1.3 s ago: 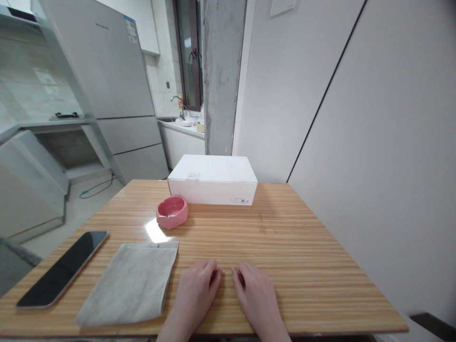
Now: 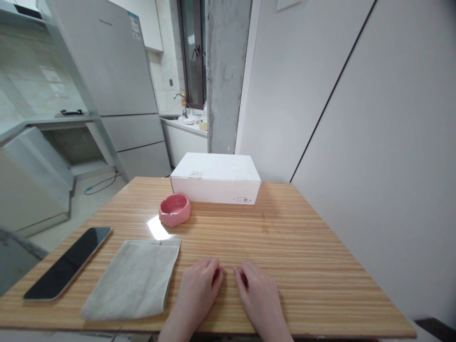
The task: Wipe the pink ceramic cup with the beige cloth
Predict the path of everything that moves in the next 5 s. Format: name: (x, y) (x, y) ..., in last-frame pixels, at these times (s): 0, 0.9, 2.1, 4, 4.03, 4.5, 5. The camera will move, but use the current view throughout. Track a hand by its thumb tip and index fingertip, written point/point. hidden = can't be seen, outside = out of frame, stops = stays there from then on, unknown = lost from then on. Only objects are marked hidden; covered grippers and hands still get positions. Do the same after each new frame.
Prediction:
pink ceramic cup: (175, 210) (175, 210) (195, 206) (222, 213) stops
beige cloth: (135, 277) (135, 277) (135, 277) (237, 264) (239, 265) (250, 267) (276, 267)
left hand: (218, 268)/(217, 277) (217, 267)/(217, 277) (202, 214)/(188, 191) (251, 301)/(261, 276) (255, 307)/(266, 282) (262, 328)/(278, 303) (228, 222)/(217, 196)
right hand: (237, 269)/(239, 282) (237, 269)/(240, 283) (238, 267)/(240, 281) (262, 250)/(240, 257) (261, 251)/(242, 258) (257, 263)/(252, 268) (284, 253)/(280, 249)

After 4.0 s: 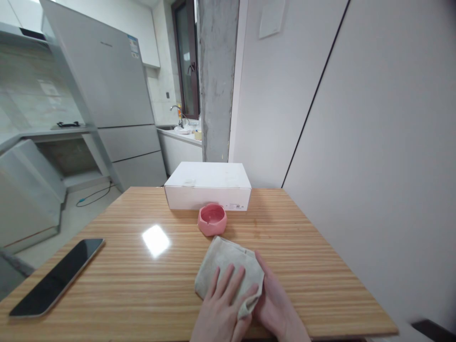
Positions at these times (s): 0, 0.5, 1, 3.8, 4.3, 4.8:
pink ceramic cup: (212, 219) (212, 219) (213, 218) (214, 225) (204, 240) (217, 223)
beige cloth: (229, 270) (239, 271) (265, 270) (231, 223) (221, 235) (233, 225)
left hand: (245, 312)/(255, 285) (251, 331)/(265, 305) (219, 228)/(209, 203) (213, 215)/(224, 213) (212, 214)/(217, 218) (216, 221)/(221, 214)
right hand: (249, 254)/(232, 262) (246, 266)/(241, 272) (272, 256)/(269, 252) (221, 229)/(216, 234) (211, 248)/(204, 242) (223, 232)/(219, 238)

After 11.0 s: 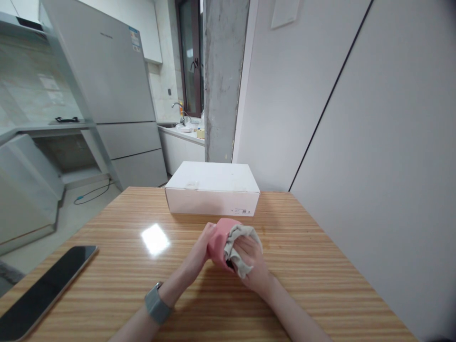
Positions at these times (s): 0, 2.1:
beige cloth: (239, 246) (253, 231)
right hand: (230, 257)/(223, 255) (247, 224)/(242, 219)

